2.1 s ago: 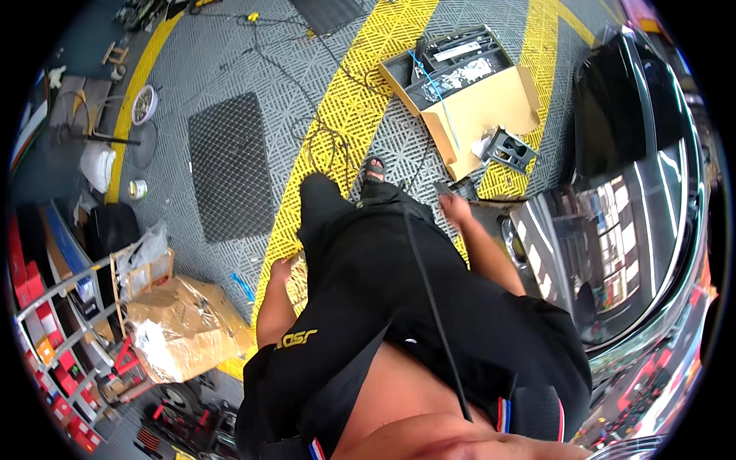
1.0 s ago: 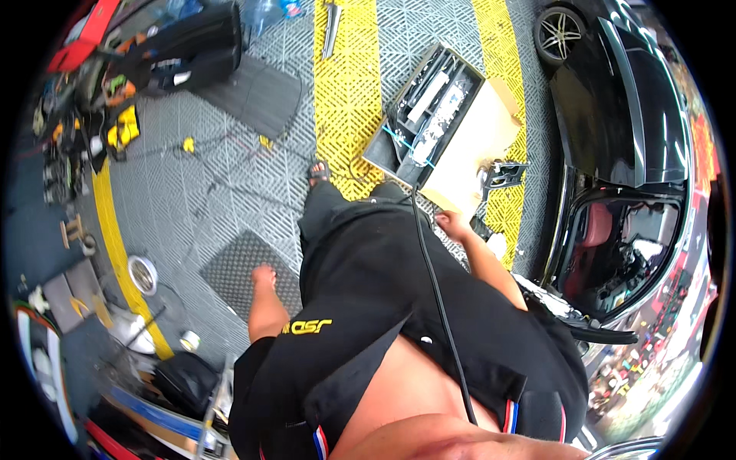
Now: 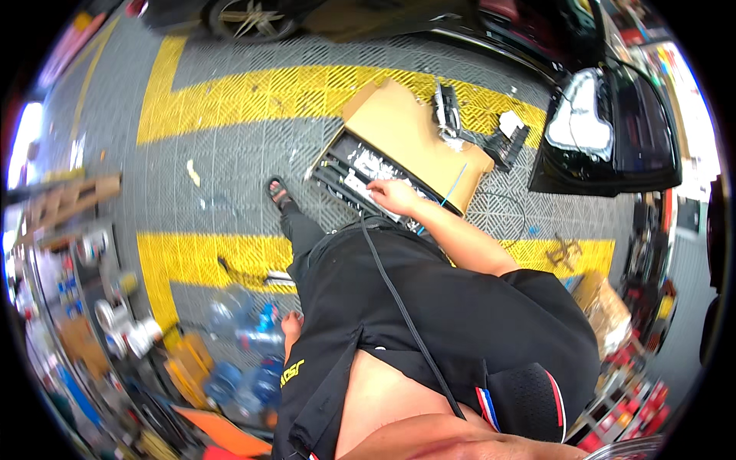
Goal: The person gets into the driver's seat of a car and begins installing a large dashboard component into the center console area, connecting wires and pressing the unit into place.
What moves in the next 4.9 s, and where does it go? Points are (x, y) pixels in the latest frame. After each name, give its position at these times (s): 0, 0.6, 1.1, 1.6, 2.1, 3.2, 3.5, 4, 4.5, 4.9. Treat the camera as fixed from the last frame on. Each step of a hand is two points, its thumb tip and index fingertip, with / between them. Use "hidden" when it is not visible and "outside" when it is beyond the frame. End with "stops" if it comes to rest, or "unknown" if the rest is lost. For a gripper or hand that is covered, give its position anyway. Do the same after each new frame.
left hand: (294, 307)/(300, 306) (248, 51)/(251, 52) outside (478, 0)/(477, 4) outside outside outside outside outside outside
right hand: (373, 195)/(370, 189) (350, 175)/(353, 179) (407, 62)/(411, 69) (539, 19)/(541, 22) (532, 61)/(532, 68) (505, 68)/(502, 75) (499, 68)/(494, 76) (504, 53)/(505, 64) (512, 42)/(515, 51) outside

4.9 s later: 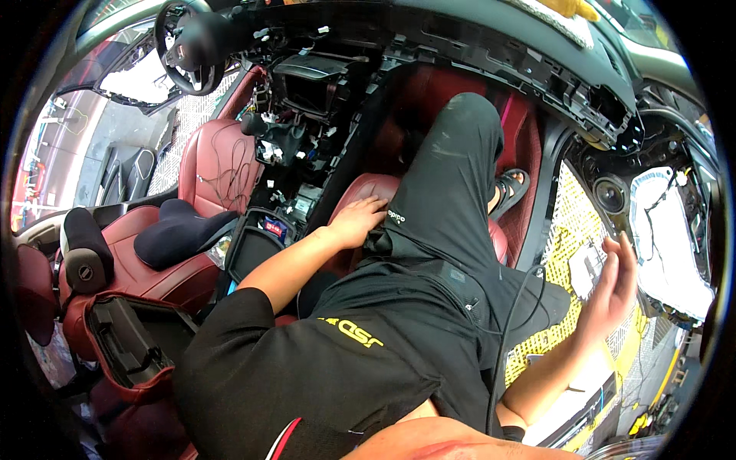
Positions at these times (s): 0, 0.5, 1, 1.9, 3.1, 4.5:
black dashboard display unit with grey hood: (311, 84) (311, 84) (311, 84) (319, 81) (325, 63) (332, 65)
left hand: (379, 228)/(388, 211) (383, 223)/(387, 206) (334, 151)/(323, 137) (334, 122)/(313, 110) (328, 135)/(314, 117) (327, 45)/(309, 45)
right hand: (608, 264)/(615, 245) (239, 319)/(206, 272) (360, 97)/(360, 60) (354, 69)/(355, 49) (342, 106)/(342, 82) (371, 72)/(367, 62)

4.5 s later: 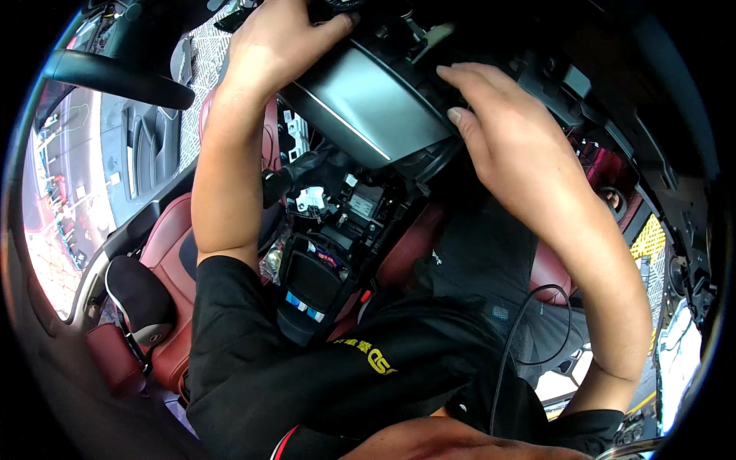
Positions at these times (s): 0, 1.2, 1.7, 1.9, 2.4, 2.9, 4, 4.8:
left hand: (349, 14)/(309, 6) (335, 9)/(314, 2) (337, 9)/(316, 1) (341, 11)/outside (345, 10)/(321, 4) (346, 11)/(320, 8) (343, 8)/(318, 5) (338, 12)/(316, 8)
right hand: (462, 115)/(452, 78) (405, 13)/(411, 23) (410, 13)/(426, 6) outside outside outside (389, 2)/(409, 23) (395, 6)/(419, 12)

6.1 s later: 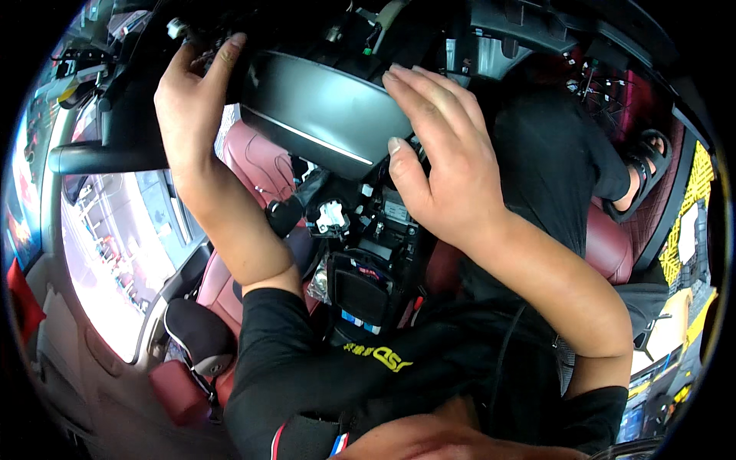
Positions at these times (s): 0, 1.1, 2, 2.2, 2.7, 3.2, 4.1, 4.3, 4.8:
black dashboard display unit with grey hood: (322, 113) (347, 133) (353, 125) (352, 129) (346, 130) (356, 121) (355, 125) (348, 130) (354, 128)
left hand: (236, 38)/(216, 46) (316, 22)/(303, 20) (323, 25)/(309, 22) (315, 21)/(299, 18) (302, 30)/(293, 21) (333, 23)/(301, 24) (324, 24)/(301, 28) (322, 16)/(297, 19) (331, 12)/(300, 16)
right hand: (405, 141)/(397, 81) (384, 139)/(385, 80) (385, 142)/(386, 82) (384, 143)/(386, 81) (378, 149)/(379, 84) (381, 144)/(385, 80) (389, 141)/(392, 84) stops

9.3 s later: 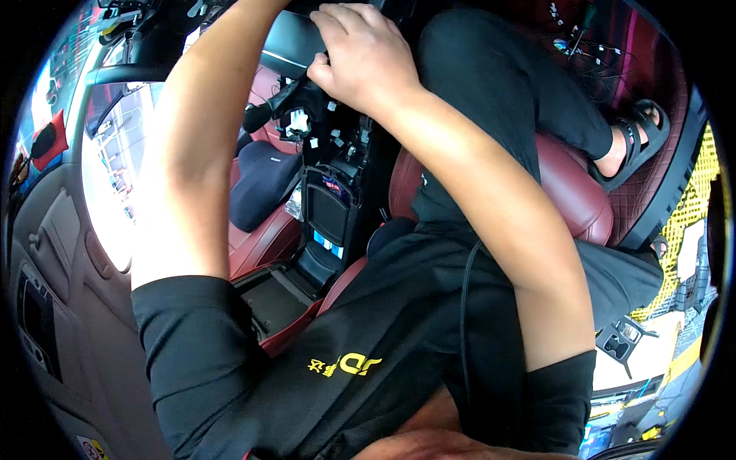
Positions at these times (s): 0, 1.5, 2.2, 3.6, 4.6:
black dashboard display unit with grey hood: (296, 44) (281, 41) (282, 43) (329, 40) (333, 40)
left hand: outside outside (237, 9)/(216, 14) outside outside
right hand: (321, 52)/(322, 12) (321, 54)/(318, 16) (326, 60)/(321, 18) outside outside

